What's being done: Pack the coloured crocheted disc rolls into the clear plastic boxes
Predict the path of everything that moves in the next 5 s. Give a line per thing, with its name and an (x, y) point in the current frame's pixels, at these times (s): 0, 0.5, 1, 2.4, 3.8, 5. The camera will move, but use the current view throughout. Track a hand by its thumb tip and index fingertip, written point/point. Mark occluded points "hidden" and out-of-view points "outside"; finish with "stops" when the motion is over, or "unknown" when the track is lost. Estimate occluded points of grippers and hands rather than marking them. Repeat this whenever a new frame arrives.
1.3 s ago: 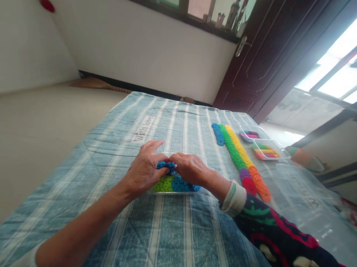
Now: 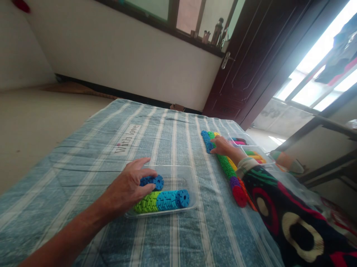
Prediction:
small stack of blue discs: (210, 149) (210, 148) (192, 161) (165, 188) (165, 182) (162, 182)
left hand: (154, 184)/(156, 179) (154, 184)/(157, 179) (154, 187)/(159, 180) (155, 191)/(158, 180) (157, 184)/(165, 179) (157, 186)/(161, 183)
right hand: (212, 152)/(211, 145) (212, 152)/(209, 146) (196, 163)/(196, 160) (179, 181)/(174, 183) (167, 183)/(163, 177) (211, 148)/(208, 143)

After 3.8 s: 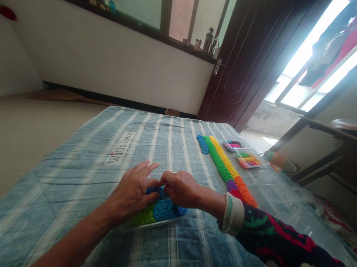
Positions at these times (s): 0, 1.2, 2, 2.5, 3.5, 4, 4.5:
small stack of blue discs: (205, 150) (205, 149) (155, 192) (161, 194) (163, 191) stops
right hand: (164, 192)/(160, 186) (208, 152)/(205, 147) (168, 189)/(165, 195) (172, 193)/(162, 193) (168, 193)/(165, 193) (204, 146)/(201, 141) (204, 149)/(204, 144)

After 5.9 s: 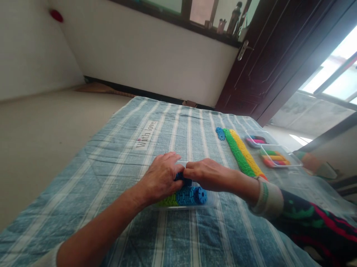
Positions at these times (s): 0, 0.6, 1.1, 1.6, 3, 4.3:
small stack of blue discs: (221, 136) (221, 136) (221, 136) (221, 136) (219, 133) (190, 176)
right hand: (193, 176)/(190, 181) (198, 179)/(190, 177) (197, 178)/(191, 179) (197, 179)/(188, 178) (221, 137)/(219, 134) (198, 174)/(191, 176)

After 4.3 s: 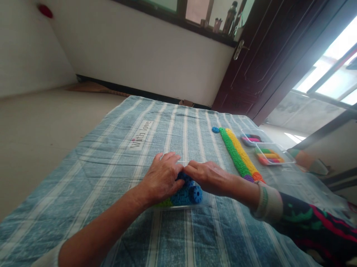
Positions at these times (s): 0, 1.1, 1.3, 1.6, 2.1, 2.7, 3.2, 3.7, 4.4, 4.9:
small stack of blue discs: (215, 129) (215, 129) (215, 129) (215, 129) (215, 129) (214, 129) (213, 130) (208, 132) (190, 176) (194, 178)
right hand: (193, 174)/(187, 176) (193, 175)/(188, 175) (192, 174)/(188, 173) (191, 173)/(185, 171) (218, 128)/(213, 127) (216, 131)/(211, 128) (217, 132)/(210, 128) (210, 135)/(207, 136) (195, 177)/(196, 181) (201, 174)/(201, 182)

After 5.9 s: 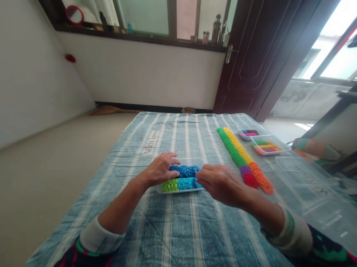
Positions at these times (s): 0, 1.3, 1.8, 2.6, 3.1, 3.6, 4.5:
left hand: (177, 173)/(181, 165) (173, 176)/(175, 166) (167, 177)/(170, 168) (164, 179)/(168, 170) (166, 178)/(169, 171) (165, 175)/(166, 173) (164, 168)/(166, 172)
right hand: (199, 179)/(201, 185) (305, 255)/(274, 233) unknown

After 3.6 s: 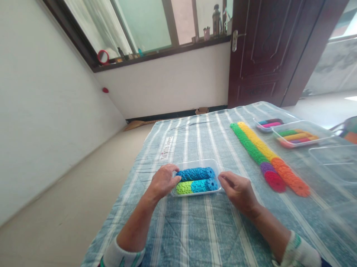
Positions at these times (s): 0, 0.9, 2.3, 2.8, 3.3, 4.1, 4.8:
left hand: (179, 177)/(181, 175) (179, 171)/(181, 175) (181, 180)/(183, 170) (184, 175)/(184, 168) (213, 184)/(206, 173) (223, 194)/(215, 172) (218, 200)/(215, 171)

